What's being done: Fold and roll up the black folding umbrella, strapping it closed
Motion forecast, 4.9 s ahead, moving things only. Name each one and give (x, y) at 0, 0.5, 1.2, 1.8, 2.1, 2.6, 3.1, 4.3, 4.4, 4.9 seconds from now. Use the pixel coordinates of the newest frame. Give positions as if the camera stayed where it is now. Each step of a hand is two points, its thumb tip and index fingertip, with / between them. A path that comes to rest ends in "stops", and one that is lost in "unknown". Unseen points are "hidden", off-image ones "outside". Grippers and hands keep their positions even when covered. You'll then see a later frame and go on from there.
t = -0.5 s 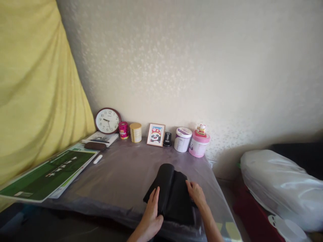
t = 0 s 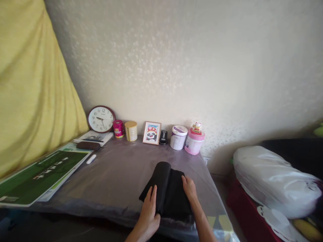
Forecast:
left hand: (154, 218)/(155, 186) (156, 221)/(156, 188) (156, 221)/(157, 193) (158, 214)/(162, 195) (156, 220)/(159, 192) (156, 220)/(157, 191) (153, 218)/(154, 187) stops
right hand: (183, 176)/(181, 182) (179, 166)/(176, 173) (161, 166)/(162, 166) (157, 170)/(155, 173) (155, 178)/(152, 180) (162, 165)/(159, 163) (172, 182)/(169, 176) (180, 171)/(177, 178) unknown

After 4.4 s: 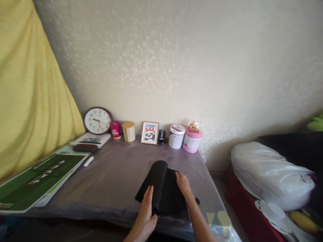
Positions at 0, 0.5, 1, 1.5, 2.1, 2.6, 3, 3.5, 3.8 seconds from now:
left hand: (151, 217)/(153, 187) (152, 218)/(154, 187) (153, 220)/(153, 189) (152, 219)/(153, 192) (156, 214)/(160, 188) (151, 221)/(156, 188) (148, 221)/(154, 187) (146, 220)/(152, 185) (148, 217)/(152, 184)

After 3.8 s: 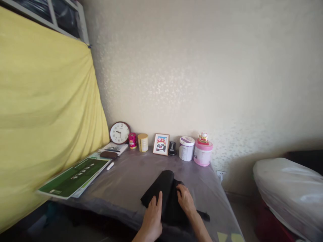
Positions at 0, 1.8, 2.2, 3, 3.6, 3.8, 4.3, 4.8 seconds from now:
black folding umbrella: (164, 196) (172, 196) (172, 197) stops
left hand: (155, 223)/(160, 192) (164, 219)/(161, 192) (162, 221)/(163, 193) (163, 225)/(165, 195) (164, 228)/(165, 203) (165, 225)/(163, 202) (169, 225)/(172, 201) (166, 233)/(171, 201)

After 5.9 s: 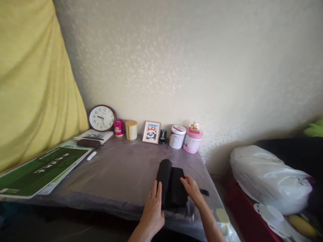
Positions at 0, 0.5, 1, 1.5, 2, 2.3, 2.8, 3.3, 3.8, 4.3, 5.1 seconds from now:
left hand: (156, 212)/(160, 183) (157, 214)/(159, 184) (157, 213)/(159, 189) (156, 210)/(152, 186) (160, 201)/(160, 193) (161, 204)/(162, 184) (160, 207)/(159, 184) (156, 213)/(159, 183) (156, 212)/(159, 183) (156, 212)/(158, 183) (154, 210)/(154, 182)
right hand: (181, 178)/(181, 178) (168, 167)/(167, 166) (160, 170)/(160, 166) (158, 171)/(156, 173) (157, 172)/(155, 175) (157, 173)/(155, 176) (158, 170)/(155, 173) (177, 164)/(176, 162) (179, 178)/(179, 177) (171, 174)/(172, 171) (158, 171)/(160, 166)

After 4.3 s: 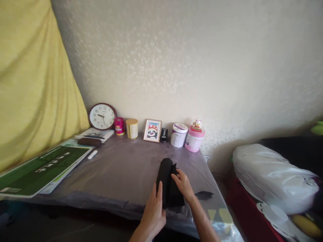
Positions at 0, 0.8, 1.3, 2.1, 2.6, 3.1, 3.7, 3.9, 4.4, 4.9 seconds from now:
right hand: (173, 174)/(173, 170) (160, 171)/(161, 166) (159, 169)/(157, 173) (158, 170)/(157, 175) (158, 173)/(154, 175) (159, 164)/(156, 165) (181, 171)/(178, 172) (178, 175)/(178, 174) (168, 172)/(168, 168) (159, 171)/(161, 167)

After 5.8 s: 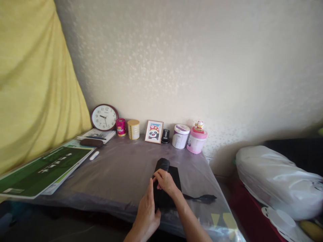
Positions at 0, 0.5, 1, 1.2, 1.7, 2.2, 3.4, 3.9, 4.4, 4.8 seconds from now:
left hand: (155, 210)/(151, 180) (153, 207)/(152, 189) (156, 204)/(155, 186) (155, 206)/(155, 187) (154, 213)/(155, 186) stops
right hand: (155, 174)/(154, 178) (154, 174)/(152, 179) (154, 177)/(150, 178) (155, 177)/(151, 181) (160, 162)/(157, 163) (182, 171)/(179, 171) (176, 174)/(175, 174) (174, 173)/(174, 173) (173, 171)/(172, 169) (169, 167)/(168, 165)

